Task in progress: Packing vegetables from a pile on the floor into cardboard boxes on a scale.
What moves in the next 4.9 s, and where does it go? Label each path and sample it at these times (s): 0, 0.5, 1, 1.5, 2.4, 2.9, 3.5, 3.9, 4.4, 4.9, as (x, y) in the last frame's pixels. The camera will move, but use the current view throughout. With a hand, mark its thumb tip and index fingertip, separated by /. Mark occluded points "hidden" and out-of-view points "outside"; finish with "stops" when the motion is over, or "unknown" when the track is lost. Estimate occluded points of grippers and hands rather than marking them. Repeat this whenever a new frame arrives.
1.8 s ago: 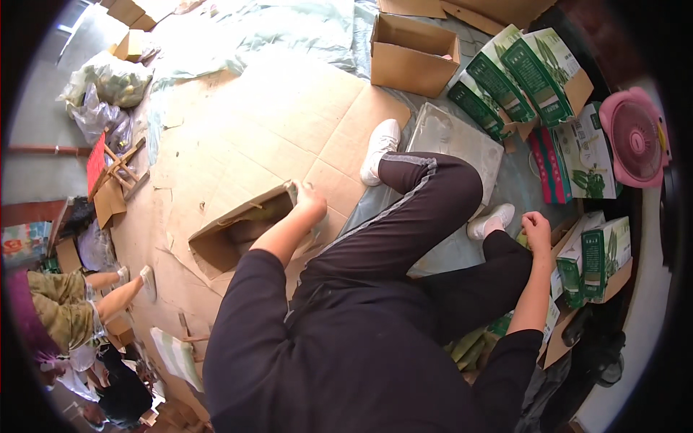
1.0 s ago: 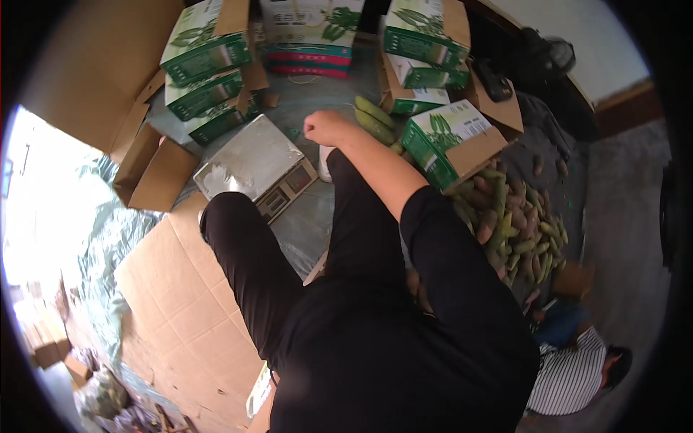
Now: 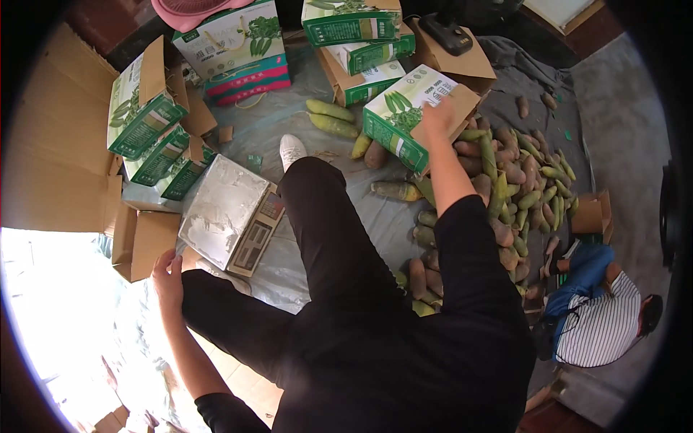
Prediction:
green and white carton with yellow handles: (418, 117) (411, 117) (399, 141) (400, 88) (164, 220) (184, 223) (192, 216) stops
left hand: (177, 257)/(173, 251) (176, 265)/(171, 258) (177, 266)/(170, 259) (174, 271)/(169, 264) (173, 281)/(170, 275) (172, 282)/(169, 275) (169, 280)/(167, 273) (166, 285)/(162, 276) (185, 270)/(169, 247) (195, 266)/(189, 262)
right hand: (425, 103)/(440, 97) (423, 132)/(424, 132) (432, 145)/(430, 140) (431, 121)/(429, 108) (216, 191)/(209, 193) (229, 183)/(222, 181) (339, 159)/(335, 152) (375, 216)/(373, 211) (443, 213)/(451, 200) (429, 225)/(441, 217)

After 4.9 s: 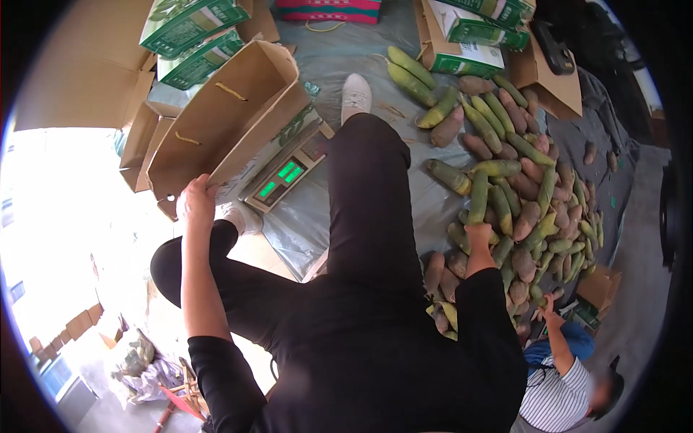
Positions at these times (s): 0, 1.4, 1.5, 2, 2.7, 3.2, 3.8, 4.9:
long green radish: (479, 199) (242, 131) (263, 124) stops
dark green radish: hidden hidden hidden hidden (497, 259) (494, 252) (475, 246) (293, 60)
right hand: (467, 226)/(481, 224) (261, 112)/(250, 96) (264, 101)/(255, 80) (464, 177)/(465, 169) (473, 276)/(485, 281) (477, 268)/(495, 276) (471, 247)/(483, 248) (310, 84)/(298, 47)

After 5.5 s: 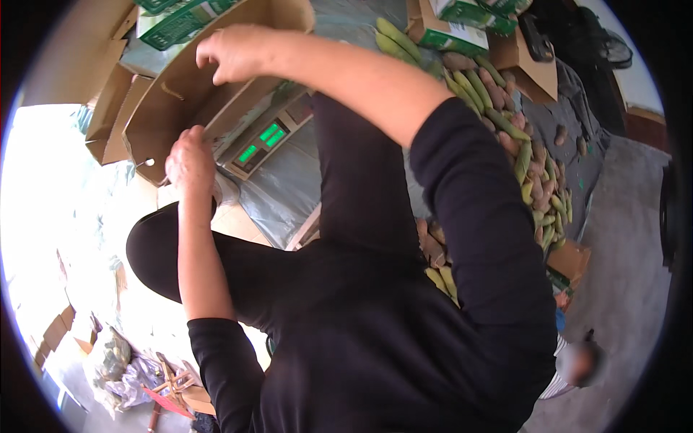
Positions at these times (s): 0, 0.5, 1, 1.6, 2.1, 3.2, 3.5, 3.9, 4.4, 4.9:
reddish-brown radishes: (417, 237) (417, 237) (417, 237) (413, 227) (413, 102) (255, 64) stops
thick green radish with yellow tip: (427, 144) (427, 144) (427, 144) (427, 144) (427, 144) (427, 144) (427, 144) (424, 145) (417, 161) (409, 174)
right hand: (215, 79)/(202, 62) (440, 142)/(441, 137) (416, 240)/(419, 240) (411, 236)/(410, 238) (410, 128)/(416, 106) (376, 48)/(377, 31) (432, 154)/(436, 146) (436, 165)/(444, 150) (432, 175)/(434, 153) (416, 186)/(422, 168)

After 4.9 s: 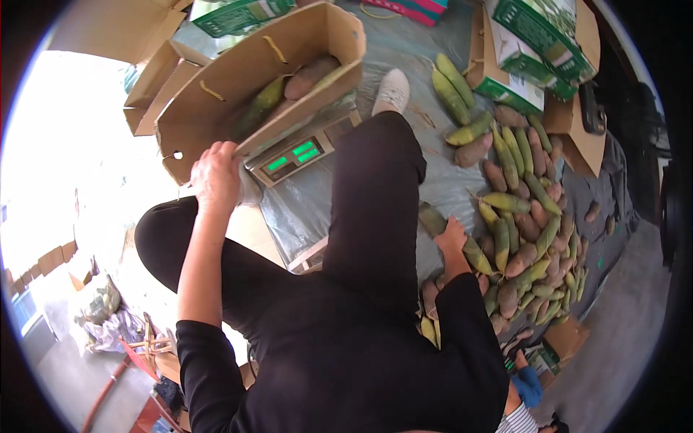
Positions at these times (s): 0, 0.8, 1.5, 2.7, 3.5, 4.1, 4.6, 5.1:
thick green radish with yellow tip: (435, 223) (407, 61) (235, 132) stops
curved light green radish: hidden hidden hidden (389, 244) (406, 179) (431, 19) (267, 87) (267, 87)
left hand: (236, 158)/(234, 150) (239, 157)/(241, 153) (233, 150)/(232, 146) (230, 150)/(227, 141) (245, 149)/(242, 146) (238, 151)/(241, 147) (237, 147)/(233, 138) (229, 145)/(224, 137)
right hand: (439, 236)/(450, 220) (433, 100)/(444, 59) (306, 68)/(303, 39) (389, 252)/(394, 241) (415, 239)/(422, 230) (403, 58)/outside (392, 104)/(398, 82) (428, 258)/(433, 252)

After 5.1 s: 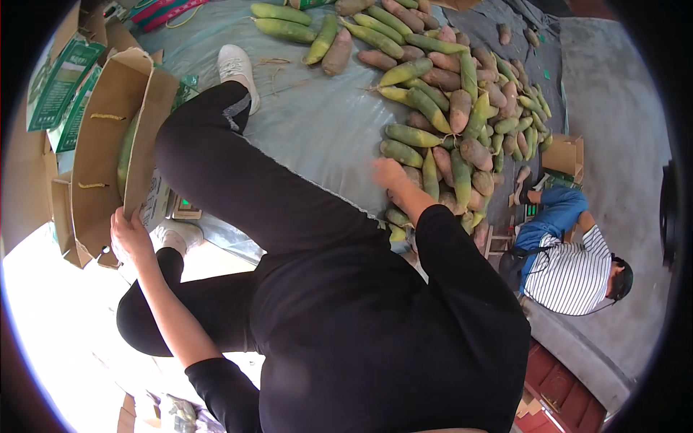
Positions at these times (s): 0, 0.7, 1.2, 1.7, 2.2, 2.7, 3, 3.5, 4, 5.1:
green and white carton with yellow handles: (125, 152) (122, 150) (126, 153) (132, 144) (124, 155) (133, 148) (133, 149) (132, 159) (132, 158) (136, 142)
green radish with pale tip: (461, 179) (462, 175) (439, 174) (330, 91) (102, 127) (141, 170) stops
large pinkish-red radish: (337, 52) (337, 52) (337, 52) (337, 52) (337, 52) (337, 52) (337, 52) (339, 52) (338, 79) (123, 50)
left hand: (133, 212)/(127, 209) (132, 211)/(126, 206) (137, 215)/(129, 211) (143, 210)/(136, 204) (140, 210)/(134, 206) (141, 209)/(134, 207) (141, 216)/(135, 214) (142, 223)/(138, 219) (142, 220)/(139, 217) (145, 207)/(141, 205)
right hand: (374, 171)/(375, 163) (453, 192)/(473, 186) (428, 176)/(437, 179) (340, 121)/(338, 102) (118, 105)/(109, 72) (329, 80)/(335, 71) (347, 84)/(357, 80) (338, 58)/(365, 63) (338, 82)/(358, 83) (138, 60)/(137, 8)

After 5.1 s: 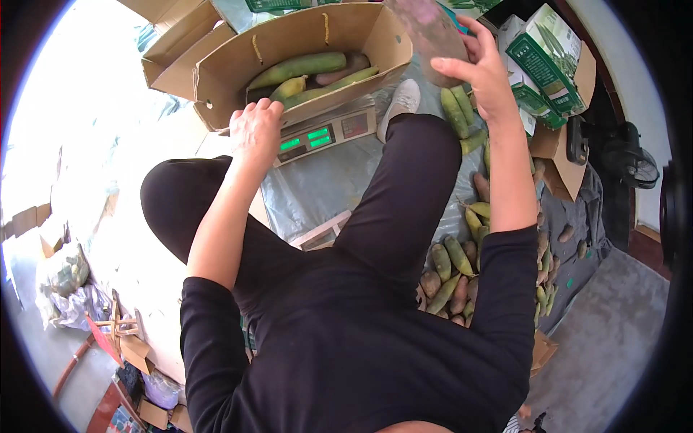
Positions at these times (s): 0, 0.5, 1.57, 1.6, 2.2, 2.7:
large pinkish-red radish: (430, 35) (431, 46) (328, 73) stops
left hand: (276, 121)/(276, 116) (254, 106)/(247, 82) (234, 107)/(228, 89) (234, 107)/(227, 89) (229, 106)/(227, 88) (217, 104)/(215, 89)
right hand: (440, 61)/(457, 23) (437, 65)/(453, 22) (415, 29)/(428, 11) (419, 29)/(431, 13) (421, 41)/(431, 28) (411, 34)/(427, 26)

